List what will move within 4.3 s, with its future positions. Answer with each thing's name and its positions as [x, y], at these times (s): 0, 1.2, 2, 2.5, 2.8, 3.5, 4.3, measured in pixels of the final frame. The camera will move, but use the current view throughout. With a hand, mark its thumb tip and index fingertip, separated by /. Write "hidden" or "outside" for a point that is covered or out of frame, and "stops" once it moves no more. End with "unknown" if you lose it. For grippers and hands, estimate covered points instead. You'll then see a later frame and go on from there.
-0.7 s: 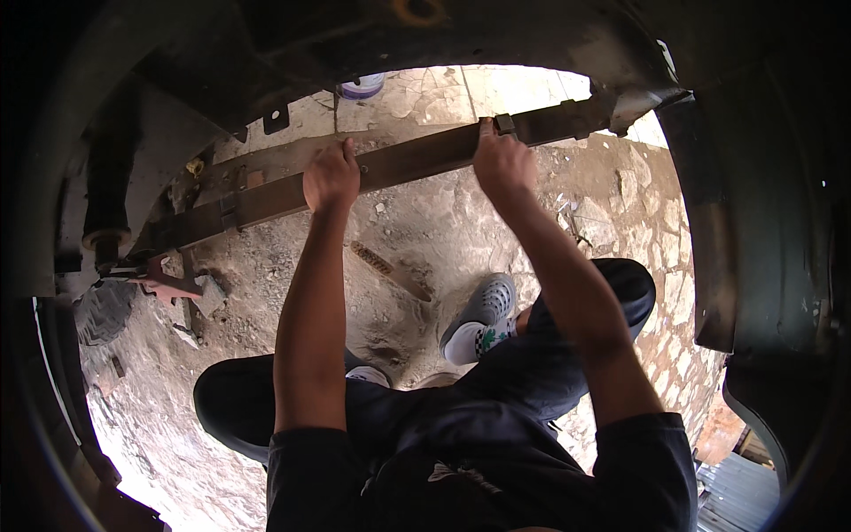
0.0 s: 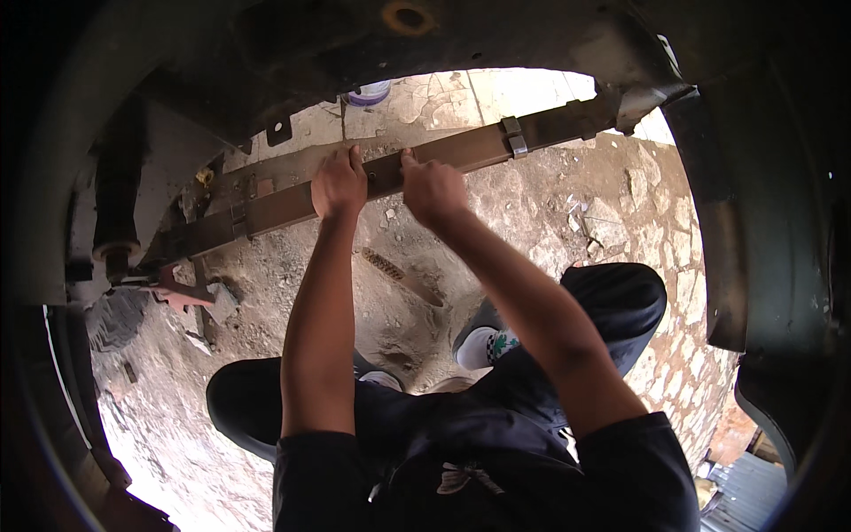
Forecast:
right hand: [420, 165]/[422, 151] [480, 140]/[484, 132] [420, 171]/[412, 146] [413, 172]/[408, 155] [486, 140]/[492, 127] [474, 134]/[476, 133] [462, 173]/[458, 144]

